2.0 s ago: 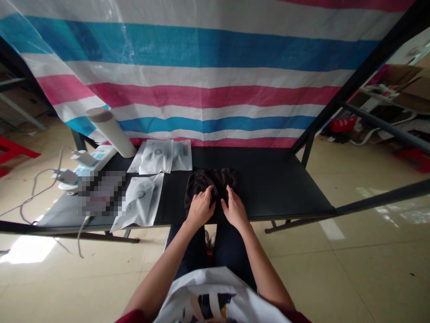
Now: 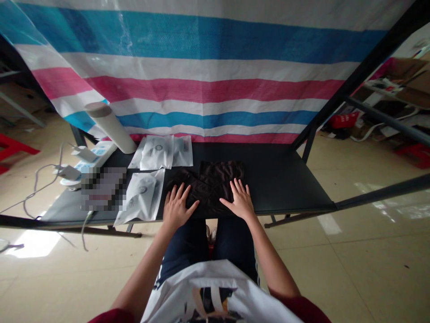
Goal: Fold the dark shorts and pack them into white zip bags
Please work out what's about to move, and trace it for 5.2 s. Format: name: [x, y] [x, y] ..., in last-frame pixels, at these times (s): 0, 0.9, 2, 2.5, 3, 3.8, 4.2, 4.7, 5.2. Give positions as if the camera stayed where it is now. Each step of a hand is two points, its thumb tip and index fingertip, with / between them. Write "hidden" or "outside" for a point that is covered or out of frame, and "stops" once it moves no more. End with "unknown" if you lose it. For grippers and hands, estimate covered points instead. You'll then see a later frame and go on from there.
dark shorts: [208, 188] [210, 191] [226, 188] [221, 189] [216, 187] [215, 185] [216, 192] [215, 185] [213, 191]
left hand: [197, 202]/[190, 186] [190, 212]/[177, 196] [220, 201]/[217, 183] [208, 221]/[212, 199] [194, 196]/[191, 205] [193, 186]/[193, 187] [191, 203]/[199, 196] [198, 203]/[202, 195] [210, 229]/[223, 216]
right hand: [221, 199]/[230, 181] [256, 190]/[254, 186] [253, 190]/[251, 189] [236, 217]/[234, 198] [239, 199]/[235, 201] [235, 181]/[233, 181] [237, 199]/[231, 188] [239, 179]/[233, 175] [220, 180]/[211, 180]

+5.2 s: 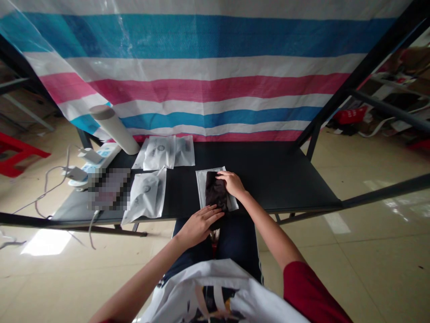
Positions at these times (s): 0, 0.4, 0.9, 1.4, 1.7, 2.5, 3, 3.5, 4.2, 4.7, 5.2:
dark shorts: [216, 190] [216, 185] [212, 183] [226, 177] [235, 173] [234, 188] [226, 188] hidden hidden hidden hidden
white zip bag with logo: [216, 190] [216, 190] [216, 190] [216, 192] [206, 193] [206, 189] [209, 190] [213, 191] [210, 190] [204, 192] [188, 195]
left hand: [212, 228]/[225, 215] [214, 189]/[208, 183] [207, 192]/[202, 186] [234, 204]/[232, 203] [226, 198]/[216, 196] [219, 195]/[219, 197] [222, 193]/[221, 198] [227, 195]/[226, 198] [226, 207]/[227, 209] [224, 208]/[226, 211] [204, 214]/[207, 215]
right hand: [222, 179]/[213, 179] [229, 181]/[221, 173] [214, 184]/[214, 179] unknown

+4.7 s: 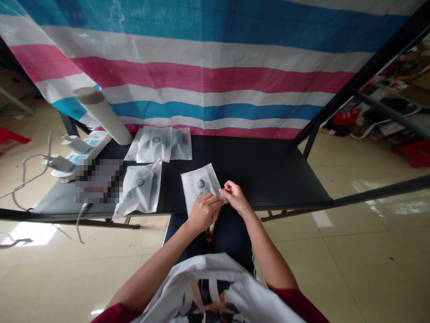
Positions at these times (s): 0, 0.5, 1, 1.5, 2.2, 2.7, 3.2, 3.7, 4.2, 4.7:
white zip bag with logo: [202, 188] [185, 190] [176, 189] [171, 185] stops
white zip bag with logo: [154, 144] [154, 144] [150, 145] [163, 128] [221, 190] [215, 186] [218, 184] [221, 188] stops
dark shorts: hidden hidden hidden hidden hidden hidden hidden [250, 180] [229, 186] [224, 173]
left hand: [222, 204]/[223, 207] [201, 211]/[204, 211] [197, 212]/[200, 203] [196, 209]/[196, 197] [225, 163]/[223, 164] [223, 161]/[223, 163] [219, 182]/[217, 170] [225, 187]/[221, 176] [208, 186]/[203, 170] [208, 181]/[209, 173]
right hand: [219, 189]/[227, 190] [191, 158]/[194, 163] [163, 154]/[168, 160] [179, 132]/[179, 135] [228, 165]/[228, 172] [229, 198]/[228, 206] [224, 184]/[224, 186] [251, 175]/[249, 178] [251, 174]/[248, 175] [241, 179]/[241, 175]

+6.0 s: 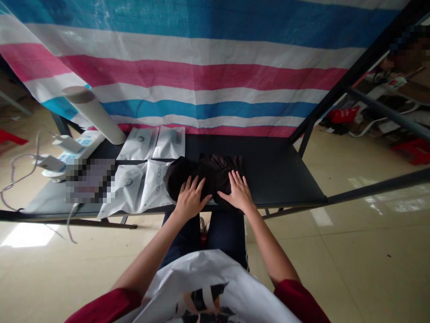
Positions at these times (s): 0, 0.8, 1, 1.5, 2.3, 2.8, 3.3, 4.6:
dark shorts: [207, 179] [218, 180] [225, 181] [220, 183] [220, 178] [220, 176] [226, 190] [224, 192]
left hand: [210, 195]/[206, 179] [211, 193]/[208, 172] [222, 199]/[222, 174] [200, 211]/[204, 197] [200, 183]/[195, 176] [199, 178]/[202, 176] [203, 193]/[204, 188] [194, 193]/[203, 198]
right hand: [219, 192]/[228, 172] [238, 185]/[239, 178] [242, 187]/[240, 180] [247, 212]/[236, 197] [242, 179]/[245, 179] [239, 172]/[238, 170] [244, 183]/[241, 176] [253, 194]/[246, 196]

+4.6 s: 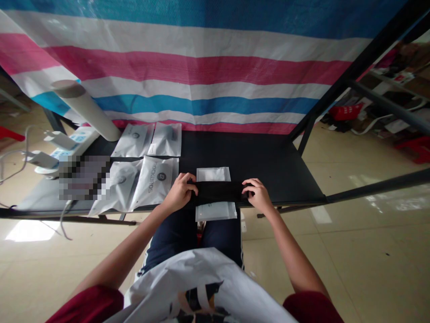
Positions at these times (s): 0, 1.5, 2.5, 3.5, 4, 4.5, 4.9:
white zip bag with logo: [215, 194] [215, 194] [215, 194] [197, 180] [198, 182] [194, 184] [196, 178]
dark shorts: [219, 191] [210, 179] [209, 169] [210, 163] [219, 154] [227, 181] [220, 182]
left hand: [188, 192]/[197, 197] [216, 216]/[220, 205] [212, 178]/[210, 166] [212, 194]/[210, 181] [229, 193]/[222, 190] [213, 184]/[214, 189] [210, 177]/[210, 182]
right hand: [250, 193]/[242, 195] [211, 163]/[210, 160] [216, 176]/[213, 172] [211, 165]/[210, 157] [219, 153]/[223, 149] [229, 178]/[226, 180] [222, 183]/[219, 175]

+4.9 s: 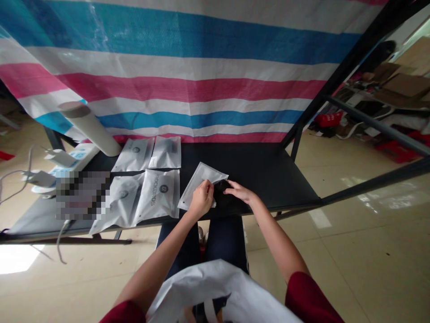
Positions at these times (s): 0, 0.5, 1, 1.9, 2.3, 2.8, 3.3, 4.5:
white zip bag with logo: [159, 194] [159, 194] [159, 194] [159, 194] [159, 194] [159, 194] [159, 194] [200, 204]
white zip bag with logo: [202, 188] [204, 192] [205, 188] [207, 196] [213, 191] [255, 159] [274, 149] [274, 149]
left hand: [212, 186]/[212, 191] [219, 191]/[219, 196] [225, 197]/[218, 192] [225, 215]/[226, 221] [230, 226]/[233, 227] [213, 247]/[216, 252] [193, 217]/[197, 218] [205, 175]/[208, 175]
right hand: [224, 191]/[220, 184] [214, 185]/[225, 190] [220, 182]/[219, 180] [217, 179]/[223, 179] [215, 177]/[218, 174] [255, 170]/[253, 163] [252, 171]/[257, 163] [209, 178]/[209, 178]

